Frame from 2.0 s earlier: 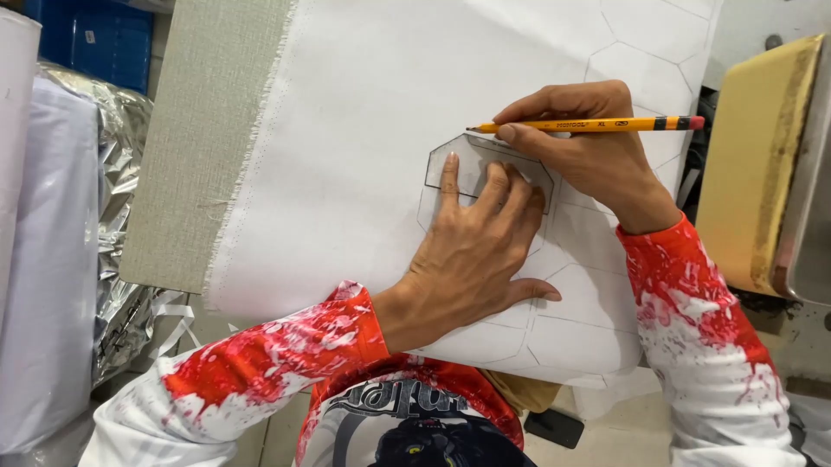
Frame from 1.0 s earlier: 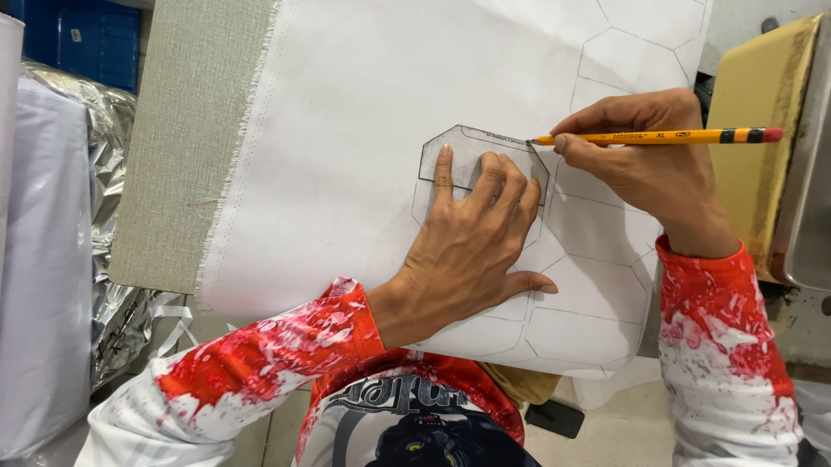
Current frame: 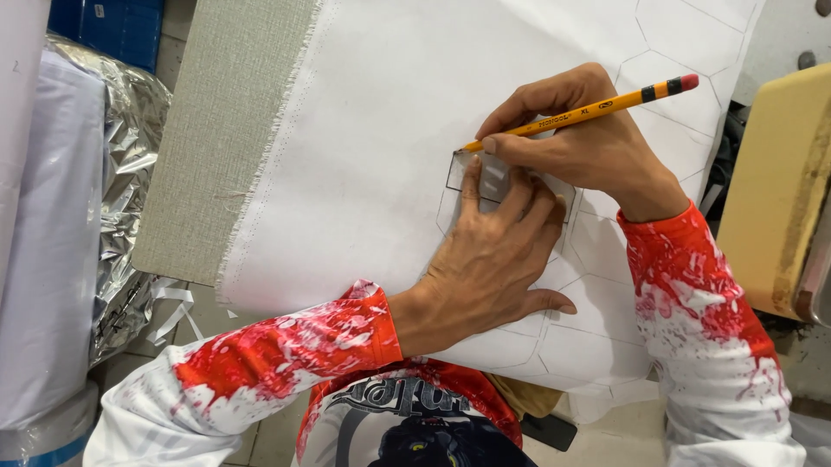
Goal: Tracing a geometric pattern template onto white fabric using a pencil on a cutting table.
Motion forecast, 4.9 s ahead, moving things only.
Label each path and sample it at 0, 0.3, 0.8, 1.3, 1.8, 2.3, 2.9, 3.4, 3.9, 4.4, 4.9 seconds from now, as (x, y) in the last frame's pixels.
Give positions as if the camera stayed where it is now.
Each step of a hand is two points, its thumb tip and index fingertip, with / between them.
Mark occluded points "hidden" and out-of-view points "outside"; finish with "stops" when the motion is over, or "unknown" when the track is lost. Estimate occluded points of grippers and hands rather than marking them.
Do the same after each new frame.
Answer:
yellow pencil with red eraser: (579, 115) (578, 114) (617, 95) (599, 193) (561, 212) (538, 229) (444, 172) (397, 234) (407, 235) (409, 250) (412, 225)
translucent half-octagon template: (506, 176) (507, 178) (508, 175) (503, 175) (516, 186) (520, 192) (508, 177) stops
left hand: (573, 306)/(546, 200) (574, 307)/(545, 202) (577, 312)/(545, 198) (581, 306)/(549, 201) (447, 185)/(498, 175) (497, 167)/(495, 172) (527, 158)/(498, 160) (453, 187)/(457, 176) (458, 185)/(449, 190) (450, 193)/(426, 219) (448, 177)/(427, 204)
right hand: (481, 142)/(479, 143) (486, 141)/(478, 144) (513, 123)/(513, 123) (551, 162)/(539, 144) (531, 179)/(527, 172) (534, 187)/(519, 178) (539, 195)/(474, 189) (536, 190)/(466, 191) stops

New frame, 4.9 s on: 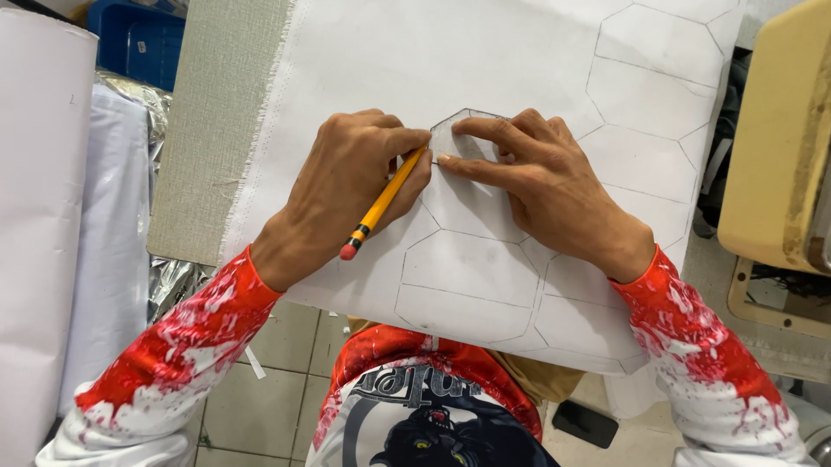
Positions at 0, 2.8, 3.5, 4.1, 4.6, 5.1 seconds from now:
yellow pencil with red eraser: (387, 197) outside outside (415, 31) (432, 10) (445, 21)
translucent half-octagon template: (480, 145) (470, 150) (548, 113) (540, 154) (534, 107) (557, 107)
left hand: (419, 148)/(399, 175) outside outside outside outside (517, 32)/outside
right hand: (518, 158)/(441, 164) (510, 172)/(451, 171) (551, 111)/(548, 77) (540, 161)/(570, 126) (524, 113)/(569, 92) (558, 129)/(583, 78)

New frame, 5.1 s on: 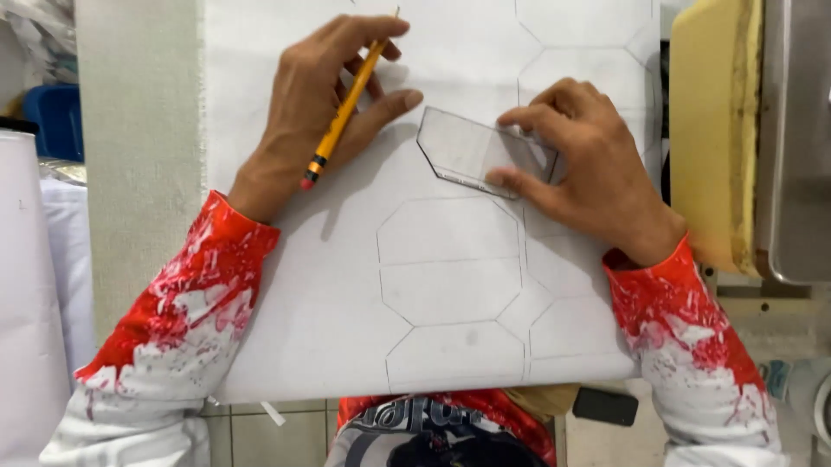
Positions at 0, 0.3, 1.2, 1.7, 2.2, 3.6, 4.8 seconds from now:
yellow pencil with red eraser: (351, 101) (377, 116) (359, 146) (254, 90) hidden (329, 141) (331, 139)
translucent half-octagon template: (486, 153) (475, 137) (450, 186) (442, 190) (440, 195) stops
left hand: (426, 97)/(405, 33) (445, 129)/(432, 53) (421, 170)/(426, 103) (339, 78)/(340, 23) unknown
right hand: (490, 174)/(505, 121) (489, 153)/(477, 128) (487, 204)/(495, 153) (480, 187)/(485, 152) (486, 186)/(489, 159) (482, 200)/(491, 172) (482, 201)/(491, 173)

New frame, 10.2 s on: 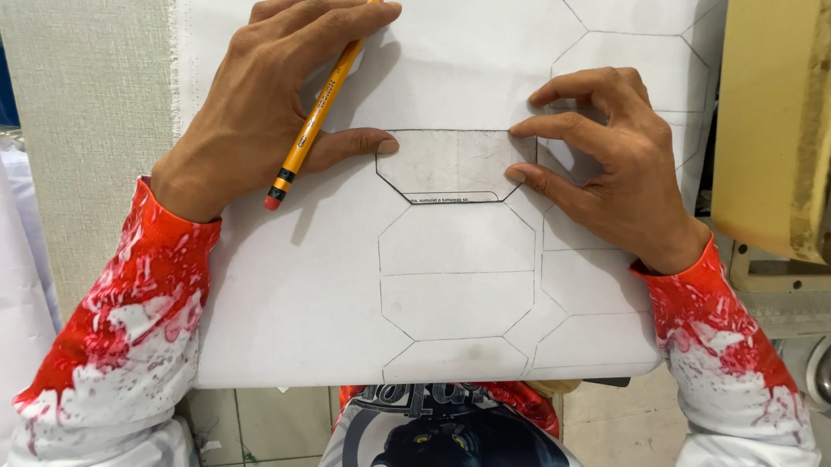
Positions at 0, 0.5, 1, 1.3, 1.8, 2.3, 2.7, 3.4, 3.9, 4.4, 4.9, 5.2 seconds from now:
yellow pencil with red eraser: (323, 102) (326, 101) (327, 96) (334, 107) (399, 205) (447, 234) (429, 225) (474, 276) (655, 319) (817, 297) (640, 221) (631, 218)
translucent half-octagon template: (456, 165) (457, 166) (456, 168) (457, 168) (474, 170) (477, 171) (478, 175) (465, 166) (449, 164) stops
left hand: (404, 145)/(391, 15) (406, 149)/(392, 14) (407, 150)/(393, 14) (412, 148)/(404, 26) (456, 186)/(483, 141) (440, 180)/(476, 146) (443, 176)/(459, 179) (423, 173)/(479, 176) (450, 191)/(494, 182) (459, 188)/(497, 179) (474, 196)/(485, 193) (476, 196)/(484, 193)
right hand: (502, 166)/(518, 133) (504, 168)/(517, 132) (511, 162)/(457, 186) (509, 164)/(456, 185) (515, 170)/(457, 189) (518, 171)/(459, 193) (510, 180)/(482, 194) (522, 249)/(523, 246) (738, 346)/(693, 311) (662, 238)/(683, 243) (560, 169)/(567, 162) (553, 167)/(557, 161)

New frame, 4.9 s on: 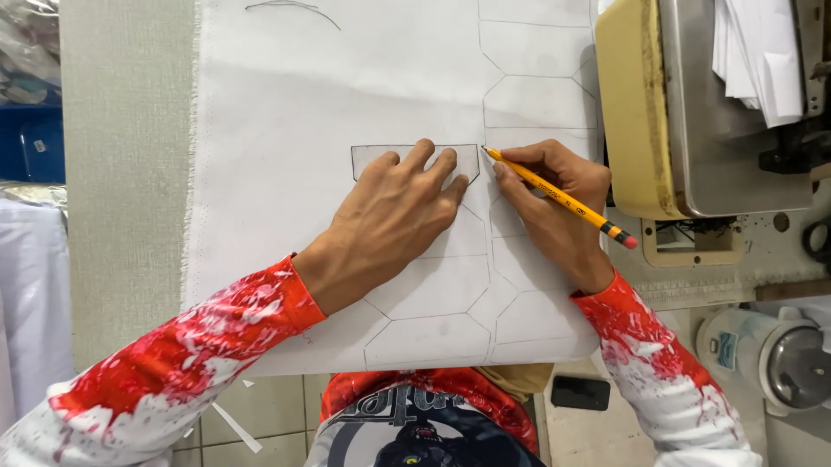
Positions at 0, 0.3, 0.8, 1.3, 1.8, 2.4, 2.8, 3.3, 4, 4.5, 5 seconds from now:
yellow pencil with red eraser: (560, 196) (553, 194) (551, 220) (553, 201) (556, 226) (531, 249) (542, 237) (586, 216) (519, 187) (519, 186) (522, 100)
left hand: (437, 190)/(445, 188) (439, 191)/(444, 189) (436, 191)/(442, 193) (438, 190)/(441, 194) (439, 193)/(441, 191) (436, 192)/(440, 193) (440, 195)/(445, 192) (439, 193)/(441, 194) (457, 218)/(456, 173) (494, 258)/(458, 176) (495, 264)/(453, 180)
right hand: (498, 162)/(502, 156) (493, 160)/(495, 156) (494, 184)/(495, 181) (492, 167)/(494, 166) (498, 190)/(497, 188) (474, 208)/(477, 210) (475, 203)/(480, 203) (503, 177)/(502, 164) (472, 161)/(467, 160) (473, 161)/(464, 159) (439, 103)/(426, 98)

